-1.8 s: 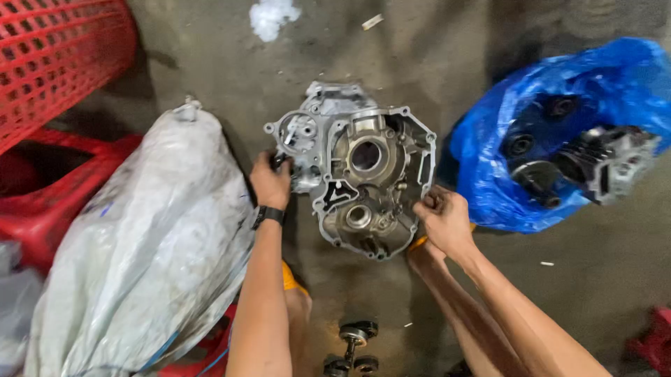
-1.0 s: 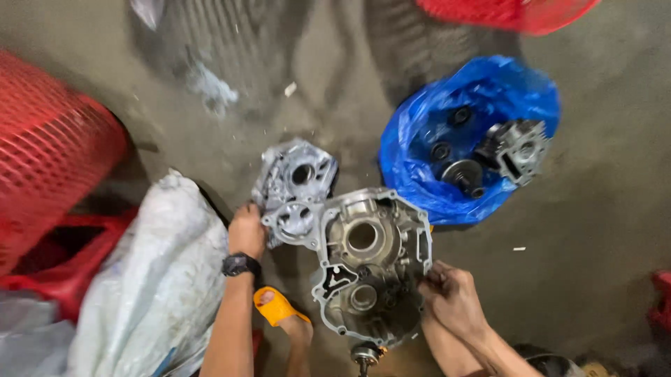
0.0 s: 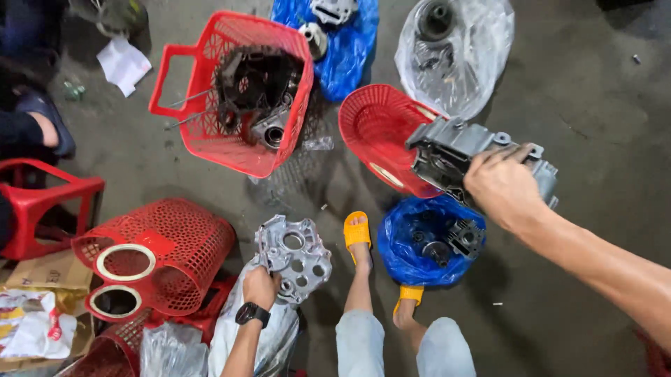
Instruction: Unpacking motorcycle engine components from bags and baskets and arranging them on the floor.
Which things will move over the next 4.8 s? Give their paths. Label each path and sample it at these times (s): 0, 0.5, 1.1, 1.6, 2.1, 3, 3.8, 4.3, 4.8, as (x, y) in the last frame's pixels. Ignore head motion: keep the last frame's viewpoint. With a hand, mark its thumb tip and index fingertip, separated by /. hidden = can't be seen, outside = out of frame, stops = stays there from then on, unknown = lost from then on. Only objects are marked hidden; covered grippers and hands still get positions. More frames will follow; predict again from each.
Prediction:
crankcase half with dark oily interior: (477, 162) (444, 111) (414, 73) (414, 73) (414, 73) (414, 73) (414, 73) (414, 73) hidden
bright silver crankcase half: (294, 257) (293, 253) (366, 235) (443, 152) (394, 65) (350, 161) (350, 161) (350, 161) hidden
left hand: (277, 277)/(266, 282) (276, 263)/(267, 267) (333, 255)/(332, 260) (383, 275)/(378, 253) outside outside outside outside outside
right hand: (495, 178)/(500, 151) (450, 118)/(453, 112) (452, 137)/(453, 127) (460, 176)/(485, 121) (403, 66)/(402, 28) (468, 221)/(474, 220) (496, 366)/(493, 346) (371, 375)/(377, 360) (167, 253)/(158, 206)

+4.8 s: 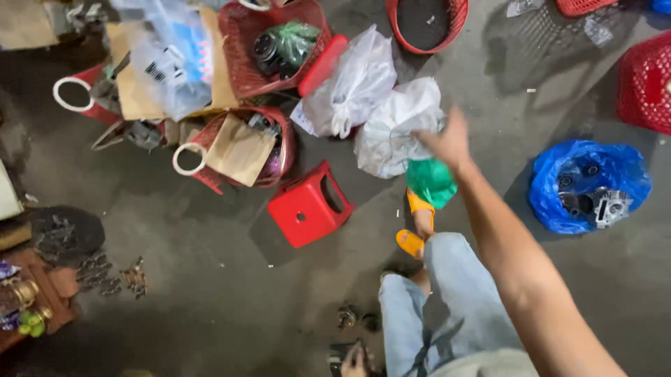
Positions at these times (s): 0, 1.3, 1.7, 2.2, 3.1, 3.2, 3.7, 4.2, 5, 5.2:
white woven sack: (398, 128) (400, 114) (409, 104) (409, 117) (449, 136) (439, 130) (412, 141) (406, 142) (396, 172) (396, 168)
green plastic bag: (431, 181) (409, 193) (441, 152) (366, 178) (405, 192) (410, 192) (439, 185) (439, 185) (430, 163) (413, 145)
left hand: (359, 355)/(363, 354) (371, 157)/(367, 145) (368, 176)/(365, 174) (376, 162)/(370, 166) (428, 175)/(417, 174) (423, 177)/(414, 180) (359, 189)/(359, 178) (399, 176)/(397, 173) (414, 176)/(414, 153) (409, 164)/(410, 146)
right hand: (416, 136)/(448, 107) (430, 148)/(437, 150) (454, 103)/(469, 102) (373, 186)/(377, 172) (431, 218)/(432, 212) (428, 217)/(433, 206) (399, 177)/(417, 173) (421, 198)/(416, 193) (416, 179)/(422, 175) (419, 192)/(438, 184)

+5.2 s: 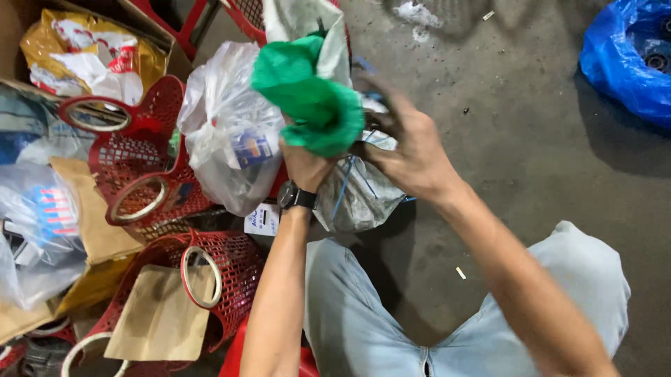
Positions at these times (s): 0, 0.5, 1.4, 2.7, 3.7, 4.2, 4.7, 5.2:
white woven sack: (354, 173) (370, 152) (358, 165) (360, 153) (341, 138) (439, 125) (484, 127) (452, 107)
green plastic bag: (309, 96) (298, 104) (316, 106) (315, 99) (410, 64) outside outside outside
blue string: (351, 178) (375, 148) (360, 177) (399, 130) (486, 155) (528, 166) (566, 175) (529, 120)
left hand: (348, 141)/(306, 103) (330, 140)/(325, 127) (339, 141)/(323, 128) (336, 131)/(297, 87) (363, 124)/(322, 100) (508, 87)/(491, 31) (378, 116)/(359, 88) (396, 144)/(375, 118)
right hand: (354, 144)/(362, 79) (341, 177)/(365, 176) (358, 203)/(360, 211) (456, 192)/(448, 182) (385, 160)/(393, 163) (558, 105)/(563, 101) (525, 185)/(532, 173) (485, 89)/(489, 110)

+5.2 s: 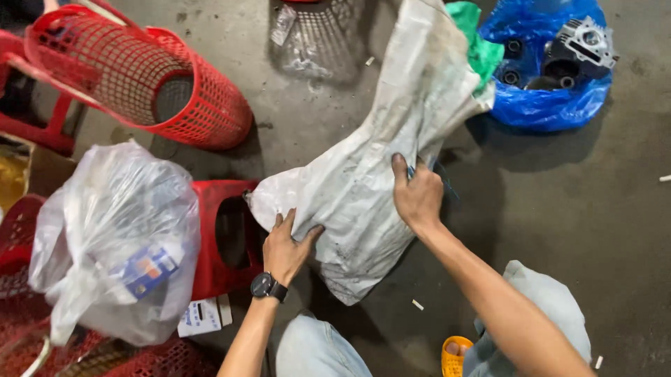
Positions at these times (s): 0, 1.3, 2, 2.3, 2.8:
white woven sack: (372, 173) (395, 174) (405, 218) (442, 335) outside
green plastic bag: (475, 42) hidden (383, 151) stops
blue string: (445, 178) (473, 244) outside outside outside
left hand: (325, 231)/(298, 207) (316, 233)/(301, 241) (300, 276)/(296, 318) outside outside
right hand: (393, 160)/(406, 174) (419, 303)/(428, 311) (592, 295)/(625, 333) outside outside

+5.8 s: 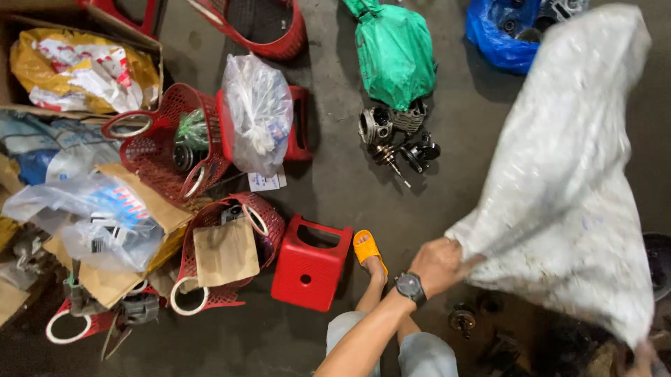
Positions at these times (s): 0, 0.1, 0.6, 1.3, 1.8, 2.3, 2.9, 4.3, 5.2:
white woven sack: (566, 194) (549, 172) (496, 137) (496, 137) (496, 137) (496, 137) (495, 117) (441, 134) (441, 134)
green plastic bag: (395, 52) (395, 52) (395, 52) (395, 52) (395, 52) (395, 52) (395, 52) (392, 23) (416, 32)
blue string: hidden (637, 326) (579, 200) (483, 147) stops
left hand: (484, 261)/(455, 259) (476, 255)/(448, 239) (462, 287)/(449, 280) (484, 256)/(472, 253) (420, 243)/(412, 244) (391, 237)/(387, 238) (385, 212)/(379, 211) (341, 139)/(338, 122) (375, 157)/(371, 158)
right hand: (643, 316)/(650, 323) (630, 306)/(637, 314) (595, 202)/(595, 199) (546, 197)/(543, 184) (478, 255)/(478, 251) (416, 216)/(413, 212) (436, 187)/(435, 183) (405, 24)/(409, 22) (416, 128)/(419, 125)

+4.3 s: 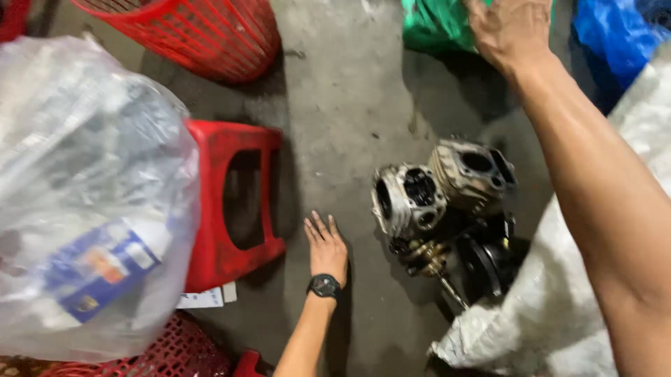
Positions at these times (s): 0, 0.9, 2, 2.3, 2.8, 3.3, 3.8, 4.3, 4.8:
white woven sack: (577, 283) (577, 283) outside (623, 277) (603, 305) (614, 293) (586, 285) (665, 344) (655, 329)
green plastic bag: (446, 23) outside stops
steel crankshaft: (428, 258) (428, 258) (416, 247) (401, 273) outside outside outside stops
black clutch gear assembly: (491, 262) (491, 262) (491, 262) (491, 262) (491, 262) (491, 262) (491, 262) (491, 262) (457, 207)
left hand: (331, 253)/(328, 219) (399, 308)/(389, 307) (465, 367)/(452, 342) (430, 333)/(417, 322) (408, 319)/(397, 314) (416, 329)/(403, 325) (413, 341)/(398, 337) outside outside
right hand: (477, 26)/(486, 22) (517, 277)/(525, 269) (426, 288)/(433, 287) outside/(501, 368) outside outside (555, 304)/(573, 272) (514, 305)/(530, 289) (465, 295)/(508, 281)

